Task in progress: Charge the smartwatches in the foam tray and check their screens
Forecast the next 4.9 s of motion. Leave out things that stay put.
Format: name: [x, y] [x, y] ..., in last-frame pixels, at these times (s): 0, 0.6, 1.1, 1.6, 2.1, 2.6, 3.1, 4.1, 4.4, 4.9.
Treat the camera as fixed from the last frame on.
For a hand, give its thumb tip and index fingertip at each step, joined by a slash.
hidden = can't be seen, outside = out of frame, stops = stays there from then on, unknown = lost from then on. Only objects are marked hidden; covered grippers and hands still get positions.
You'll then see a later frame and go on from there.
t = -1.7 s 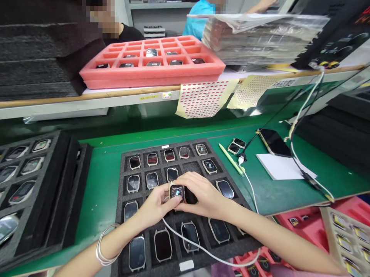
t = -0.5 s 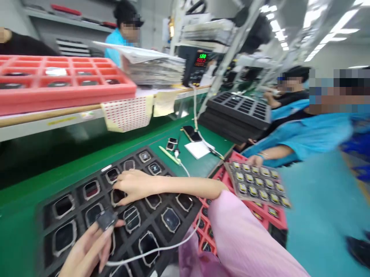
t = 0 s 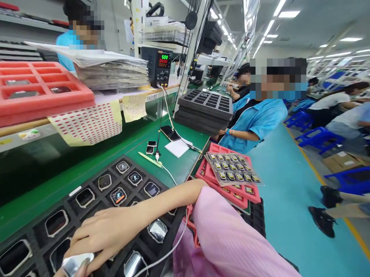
black charging dock with white cable: [75, 270] [80, 261] [75, 262] [77, 244] outside outside outside outside outside outside
silver smartwatch body: [77, 263] [74, 257] [64, 261] [66, 216] [50, 227] [30, 241] [2, 262] stops
silver smartwatch body: [60, 254] [60, 254] [60, 254] [60, 254] [52, 247] [54, 241] outside outside outside outside
left hand: [119, 190]/[112, 194] [91, 251]/[95, 243] [83, 250]/[91, 245] [94, 251]/[93, 231] outside/[75, 258] outside/[62, 263] outside/[62, 264] outside/[63, 271] outside/[68, 266] outside/[64, 265]
right hand: [79, 265]/[67, 259] [87, 264]/[79, 253] [84, 266]/[67, 248] [82, 224]/[70, 213] [55, 254]/[53, 245] [58, 244]/[44, 237] outside outside outside outside

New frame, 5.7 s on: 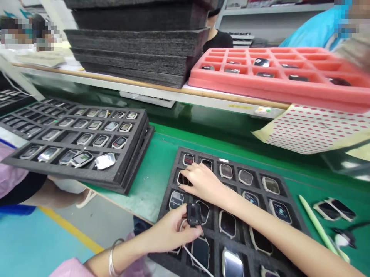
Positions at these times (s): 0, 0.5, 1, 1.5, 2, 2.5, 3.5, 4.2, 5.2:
black charging dock with white cable: [194, 213] [190, 208] [188, 213] [187, 224] [190, 220] [191, 213] [187, 206] [184, 210] [193, 214]
silver smartwatch body: [183, 179] [183, 176] [191, 209] [189, 219] [192, 216] [193, 208] [188, 165] stops
silver smartwatch body: [176, 201] [176, 201] [176, 201] [176, 201] [176, 201] [176, 201] [182, 186] [188, 205] [197, 193]
left hand: [203, 230]/[203, 219] [200, 226]/[197, 217] [200, 227]/[199, 210] [198, 224]/[199, 222] [201, 220]/[202, 219] [204, 220]/[203, 203] [197, 226]/[196, 211] [198, 211]/[199, 203] [205, 231]/[202, 216]
right hand: [181, 184]/[185, 179] [185, 180]/[183, 173] [195, 218]/[187, 207] [196, 243]/[193, 207] [220, 264]/[202, 228] [196, 220]/[188, 198] [186, 189]/[184, 180] [195, 213]/[187, 200] [194, 203]/[191, 185]

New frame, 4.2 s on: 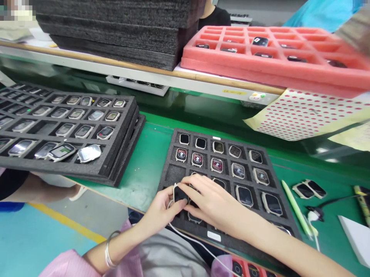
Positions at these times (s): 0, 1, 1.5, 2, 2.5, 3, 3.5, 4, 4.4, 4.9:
black charging dock with white cable: [176, 199] [185, 202] [189, 196] [192, 189] [191, 199] [190, 201] [190, 204] [190, 205] [192, 200] [193, 200]
silver smartwatch body: [180, 194] [189, 181] [180, 176] stops
silver smartwatch body: hidden hidden [195, 179] [205, 171] [196, 196] [195, 195] [194, 200] [194, 201] [201, 194] [199, 182]
left hand: [190, 199]/[192, 190] [197, 217]/[194, 203] [198, 210]/[198, 199] [204, 205]/[203, 199] [205, 201]/[204, 195] [203, 203]/[202, 195] [202, 205]/[202, 198] [201, 204]/[202, 197] [204, 212]/[202, 195] [205, 213]/[204, 197]
right hand: [188, 201]/[180, 189] [187, 192]/[184, 174] [199, 179]/[194, 176] [210, 183]/[205, 169] [202, 204]/[190, 189] [200, 205]/[190, 189] [199, 209]/[188, 193] [193, 211]/[189, 193] [202, 198]/[202, 189] [195, 183]/[196, 178]

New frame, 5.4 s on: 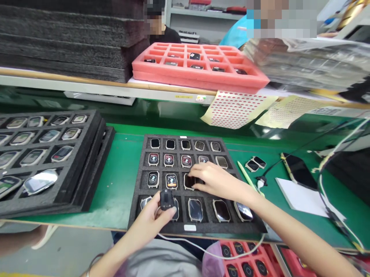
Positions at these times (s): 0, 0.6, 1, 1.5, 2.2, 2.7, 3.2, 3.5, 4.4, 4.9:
black charging dock with white cable: [167, 199] [181, 198] [176, 202] [172, 202] [173, 205] [173, 211] [176, 204] [175, 203] [176, 207] [177, 210]
silver smartwatch body: [190, 181] [191, 193] [180, 196] [174, 195] [176, 198] [175, 206] [179, 197] [178, 197] [179, 201] [180, 204]
left hand: [176, 208]/[177, 196] [195, 215]/[191, 198] [186, 200]/[188, 188] [180, 199]/[183, 188] [181, 202]/[184, 198] [180, 210]/[179, 211] [187, 205]/[186, 193] [183, 200]/[184, 194] [186, 208]/[186, 201] [187, 212]/[186, 205]
right hand: [192, 184]/[186, 178] [193, 200]/[185, 184] [182, 206]/[174, 192] [178, 208]/[167, 187] [178, 213]/[169, 190] [181, 208]/[171, 197] [183, 205]/[173, 188] [179, 205]/[172, 189] [179, 210]/[172, 193] [180, 212]/[173, 194]

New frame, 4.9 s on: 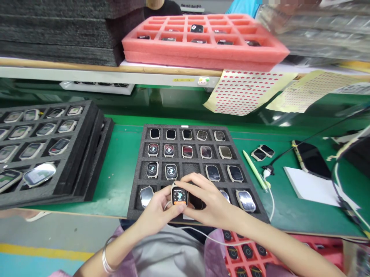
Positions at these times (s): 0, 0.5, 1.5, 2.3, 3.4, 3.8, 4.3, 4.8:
black charging dock with white cable: [177, 200] [177, 204] [186, 193] [193, 199] [185, 201] [185, 204] [187, 203] [199, 202]
silver smartwatch body: [180, 195] [180, 200] [193, 173] stops
silver smartwatch body: [213, 173] [213, 173] [215, 173] [197, 195] [187, 197] [188, 200] [189, 200] [218, 177]
left hand: [188, 203]/[187, 195] [189, 206]/[189, 198] [195, 201]/[196, 193] [209, 210]/[207, 191] [195, 200]/[196, 193] [195, 202]/[196, 194] [198, 204]/[199, 196] [213, 220]/[209, 205]
right hand: [180, 202]/[173, 185] [182, 204]/[174, 187] [209, 177]/[203, 164] [201, 204]/[192, 188] [188, 209]/[182, 186] [189, 213]/[182, 187] [189, 213]/[184, 190] [224, 185]/[220, 169]

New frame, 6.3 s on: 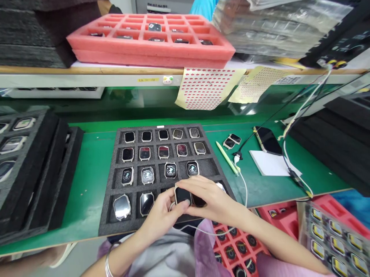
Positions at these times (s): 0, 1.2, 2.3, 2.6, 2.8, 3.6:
black charging dock with white cable: [180, 200] [179, 205] [187, 204] [193, 204] [196, 197] [188, 195]
silver smartwatch body: [183, 195] [181, 200] [211, 173] [209, 168] stops
silver smartwatch body: [220, 187] [220, 187] [220, 187] [222, 200] [219, 194] [190, 191]
left hand: [191, 200]/[192, 189] [188, 205]/[190, 195] [201, 221]/[192, 203] [207, 220]/[199, 206] [214, 213]/[202, 199] [198, 195]/[200, 187]
right hand: [183, 205]/[176, 187] [180, 213]/[174, 191] [218, 190]/[213, 171] [226, 214]/[221, 199] [220, 204]/[219, 191] [191, 201]/[185, 184]

